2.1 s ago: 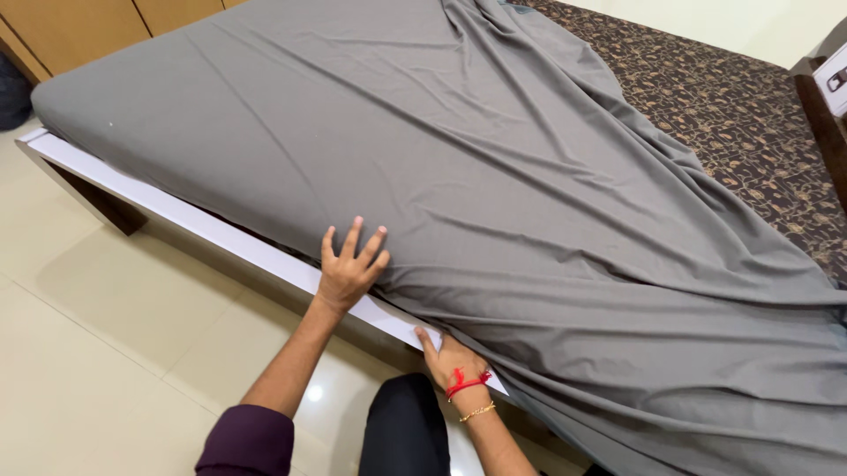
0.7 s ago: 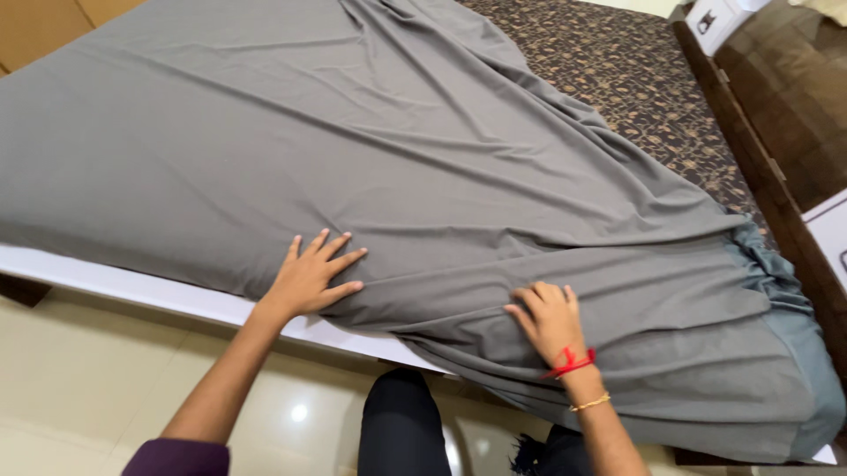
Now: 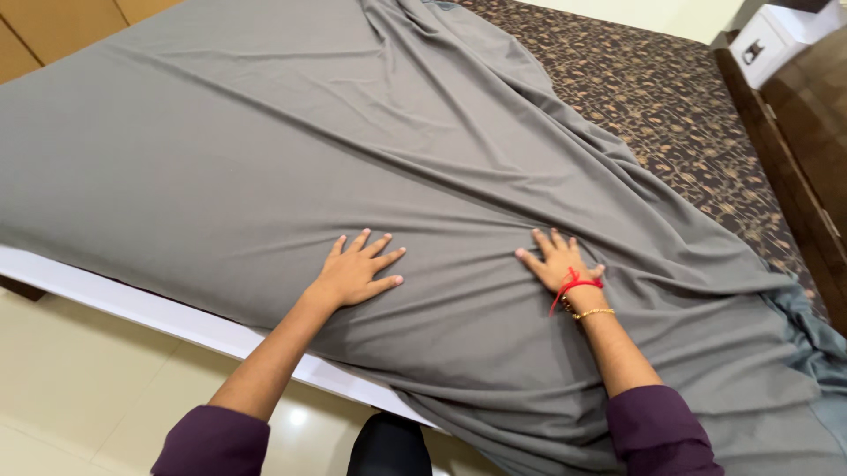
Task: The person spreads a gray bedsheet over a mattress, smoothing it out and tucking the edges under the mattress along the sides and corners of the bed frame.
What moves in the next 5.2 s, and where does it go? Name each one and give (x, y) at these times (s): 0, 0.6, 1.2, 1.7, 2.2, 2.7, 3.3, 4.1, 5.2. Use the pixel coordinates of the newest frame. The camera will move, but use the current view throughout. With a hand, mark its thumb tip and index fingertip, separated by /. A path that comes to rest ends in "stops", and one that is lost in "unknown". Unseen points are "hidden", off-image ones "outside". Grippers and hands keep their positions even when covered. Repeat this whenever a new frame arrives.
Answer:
gray bedsheet: (384, 178) (376, 177) (418, 210) (415, 208) (411, 208) (409, 211) (404, 219) (413, 225) (471, 223)
left hand: (400, 281)/(401, 249) (417, 255)/(414, 223) (437, 283)/(442, 263) (418, 402)/(467, 360) (422, 399)/(461, 348) (426, 369)/(454, 341) (443, 364)/(441, 366) (437, 393)/(458, 362) (536, 345)/(540, 314)
right hand: (517, 252)/(535, 229) (528, 235)/(545, 207) outside/(553, 454) (568, 444)/(572, 443) (505, 463)/(555, 436) (472, 475)/(500, 433) (433, 441)/(486, 396) (484, 458)/(503, 424) (787, 456)/(814, 448)

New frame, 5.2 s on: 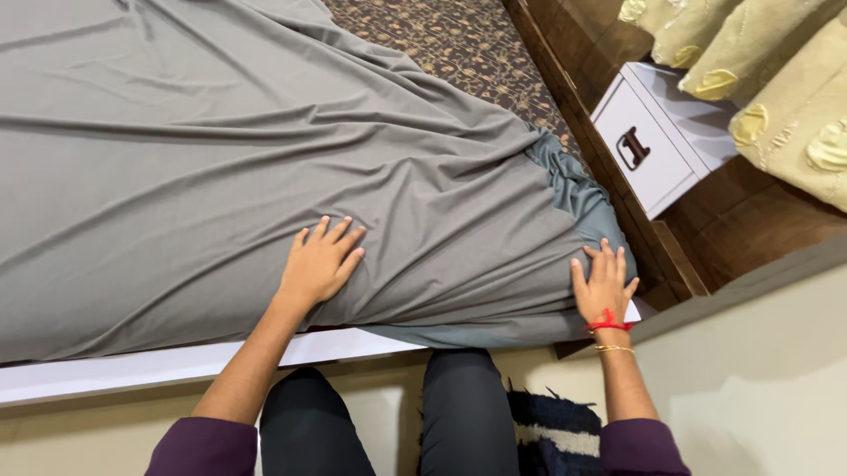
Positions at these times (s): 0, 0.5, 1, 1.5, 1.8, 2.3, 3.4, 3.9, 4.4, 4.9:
gray bedsheet: (258, 165) (262, 167) (264, 164) (297, 169) (302, 170) (303, 170) (242, 159) (232, 168) (191, 177) (187, 181)
left hand: (361, 255)/(360, 228) (403, 316)/(428, 273) (422, 286)/(441, 263) (453, 291)/(481, 252) (459, 289)/(494, 251) (492, 304)/(496, 244) (354, 257)/(338, 231) (364, 236)/(354, 235) (210, 265)/(189, 242) (230, 236)/(229, 234)
right hand: (571, 264)/(587, 251) (482, 358)/(498, 340) (477, 314)/(500, 311) (535, 318)/(564, 305) (546, 304)/(569, 306) (604, 260)/(611, 265) (526, 218)/(554, 202) (573, 207)/(585, 213) (489, 196)/(503, 175) (477, 175)/(487, 175)

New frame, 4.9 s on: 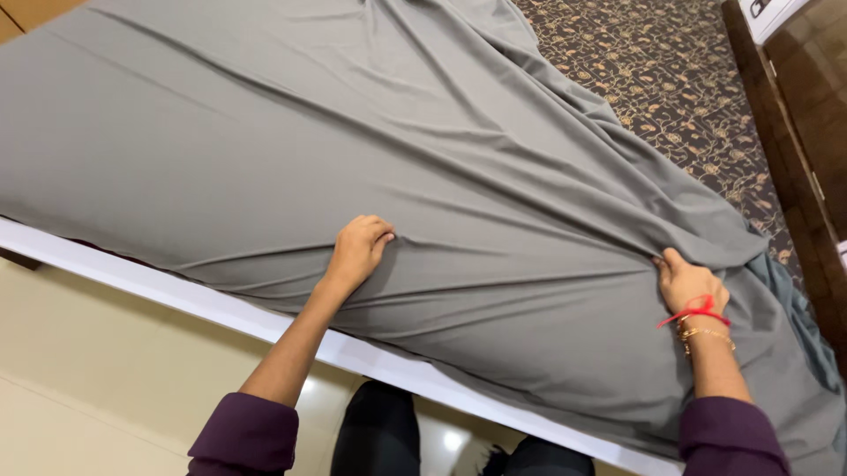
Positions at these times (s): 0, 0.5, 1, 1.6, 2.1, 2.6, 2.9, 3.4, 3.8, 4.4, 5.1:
gray bedsheet: (371, 172) (382, 169) (379, 170) (383, 166) (423, 170) (460, 182) (478, 196) (467, 186) (408, 159) (353, 122) (310, 88)
left hand: (388, 236)/(387, 234) (410, 248)/(410, 235) (374, 344)/(405, 299) (386, 317)/(417, 286) (493, 367)/(546, 338) (533, 393)/(574, 339) (584, 408)/(619, 340) (598, 401)/(618, 340) (435, 262)/(417, 220) (415, 251)/(399, 208) (402, 253)/(380, 213)
right hand: (654, 258)/(665, 261) (640, 285)/(668, 272) (386, 423)/(418, 361) (392, 374)/(417, 344) (545, 440)/(590, 410) (618, 441)/(652, 432) (646, 450)/(681, 444) (710, 402)/(745, 374) (620, 320)/(642, 277) (633, 269)/(650, 233) (490, 137)/(502, 119)

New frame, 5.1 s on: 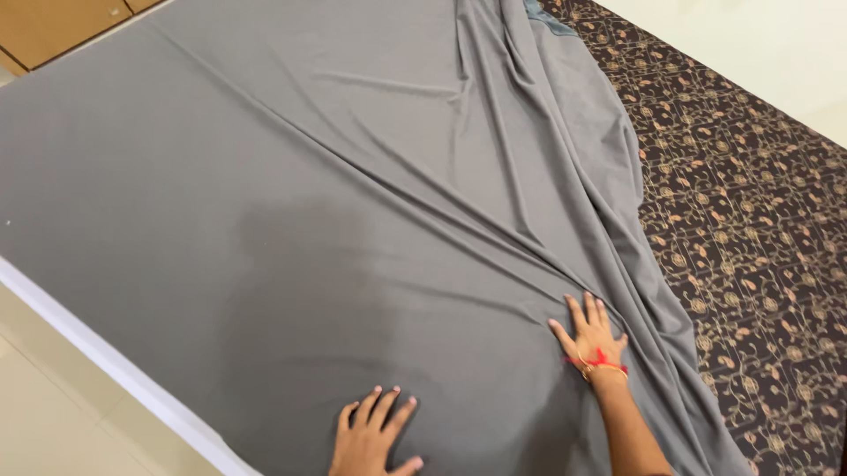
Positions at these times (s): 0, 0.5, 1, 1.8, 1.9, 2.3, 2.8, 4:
gray bedsheet: (377, 212) (372, 180) (373, 164) (383, 158) (384, 157) (385, 162) (401, 206) (515, 241)
left hand: (416, 455)/(407, 394) (350, 244)/(338, 202) (346, 242)/(336, 200) (345, 248)/(335, 203) (346, 247)/(335, 202) (345, 247)/(332, 202) (391, 280)/(369, 230) (567, 368)/(547, 312)
right hand: (548, 321)/(568, 295) (530, 229)/(541, 229) (526, 188)/(538, 191) (556, 165)/(567, 170) (550, 162)/(564, 169) (514, 266)/(541, 232) (571, 276)/(601, 248) (761, 352)/(798, 337)

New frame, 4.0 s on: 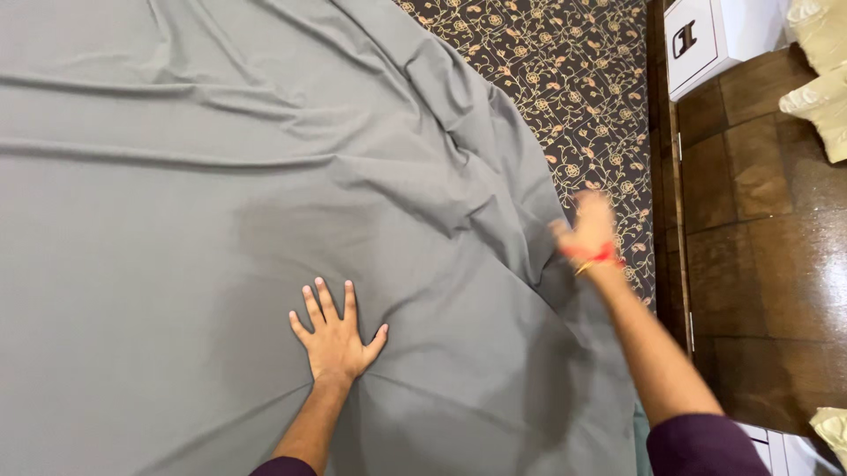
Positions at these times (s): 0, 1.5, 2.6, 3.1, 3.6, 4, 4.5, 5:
gray bedsheet: (278, 225) (258, 285) (17, 263) (6, 220) outside outside (6, 174) (13, 121)
left hand: (384, 328)/(345, 283) (288, 446)/(250, 386) outside outside outside outside outside outside
right hand: (554, 226)/(577, 198) (520, 383)/(539, 350) (175, 384)/(174, 317) (154, 262)/(178, 215) outside outside outside/(2, 263) outside/(43, 259)

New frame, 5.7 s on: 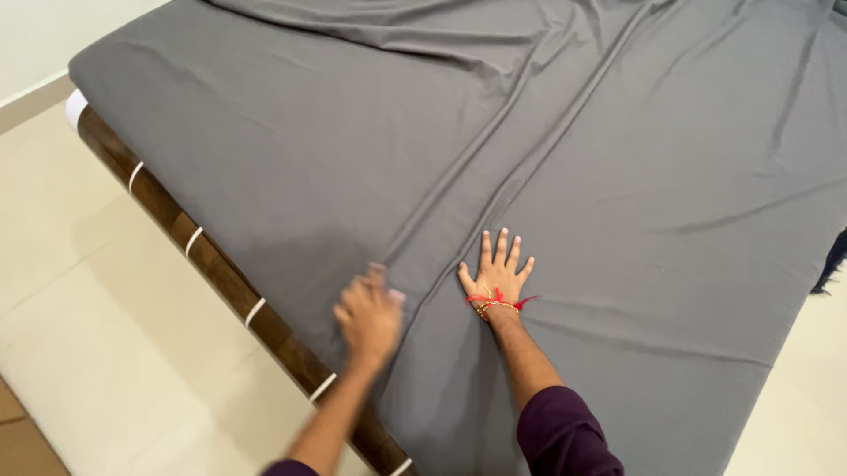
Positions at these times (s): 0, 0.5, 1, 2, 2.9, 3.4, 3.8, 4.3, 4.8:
gray bedsheet: (496, 178) (493, 150) (456, 144) (413, 106) (413, 100) (395, 79) (375, 72) (311, 59) (304, 51)
left hand: (397, 295)/(373, 266) (315, 227)/(303, 227) (293, 217)/(280, 190) (220, 153)/(246, 138) (205, 137)/(208, 131) (192, 135)/(198, 129) (185, 134)/(204, 132) (171, 129)/(188, 124) (177, 125)/(185, 125)
right hand: (462, 267)/(488, 232) (465, 269)/(490, 233) (457, 267)/(492, 237) (284, 194)/(331, 165) (289, 174)/(335, 166) (200, 195)/(201, 230) (187, 221)/(194, 225) (196, 229)/(202, 232) (181, 205)/(194, 219)

